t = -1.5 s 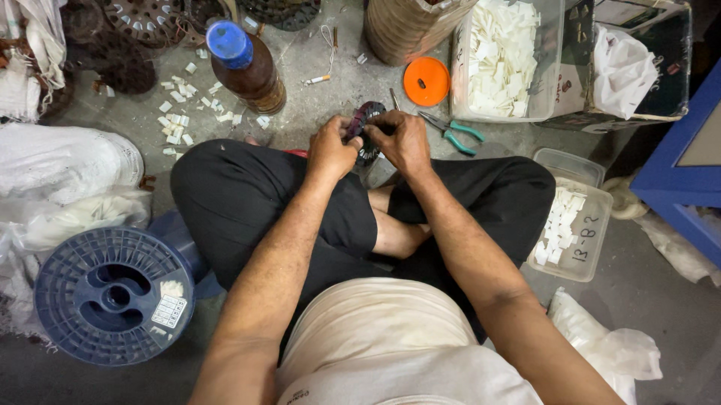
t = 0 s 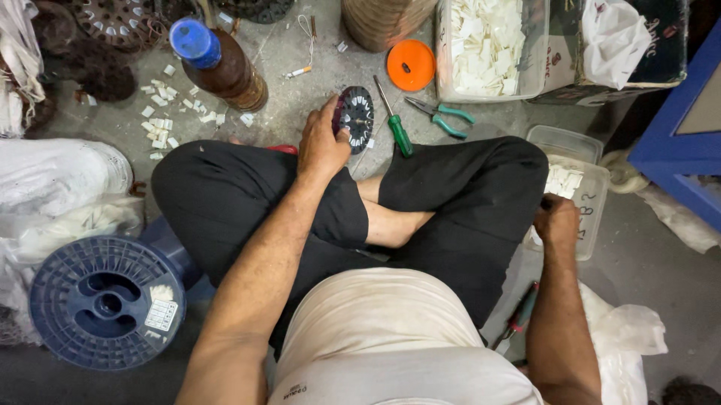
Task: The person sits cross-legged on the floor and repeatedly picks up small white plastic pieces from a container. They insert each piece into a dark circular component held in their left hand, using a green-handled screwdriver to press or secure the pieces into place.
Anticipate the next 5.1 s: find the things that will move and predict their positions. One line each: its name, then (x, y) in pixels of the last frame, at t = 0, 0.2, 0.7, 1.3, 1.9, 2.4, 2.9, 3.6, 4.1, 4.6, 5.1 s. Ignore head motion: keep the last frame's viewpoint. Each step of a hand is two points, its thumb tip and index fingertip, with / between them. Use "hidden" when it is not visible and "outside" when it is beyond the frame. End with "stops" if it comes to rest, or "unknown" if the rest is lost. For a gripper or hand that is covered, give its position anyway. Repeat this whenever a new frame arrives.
small white plastic insert: hidden hidden (547, 204) (409, 135) (366, 141) (352, 112) hidden hidden hidden hidden hidden
left hand: (346, 132)/(333, 94) (347, 132)/(333, 100) (343, 130)/(332, 105) (364, 131)/(363, 126) (364, 141)/(359, 139) (343, 120)/(330, 106) (343, 124)/(336, 109) (345, 124)/(338, 110) (344, 123)/(336, 110) (344, 123)/(333, 108) (338, 129)/(334, 109)
right hand: (536, 201)/(537, 195) (543, 194)/(548, 192) (547, 204)/(547, 198) (418, 139)/(418, 133) (370, 150)/(366, 132) (357, 117)/(361, 108) (351, 112)/(359, 106) (353, 114)/(357, 109) (352, 115)/(357, 108) (349, 124)/(348, 113) (354, 130)/(353, 120)

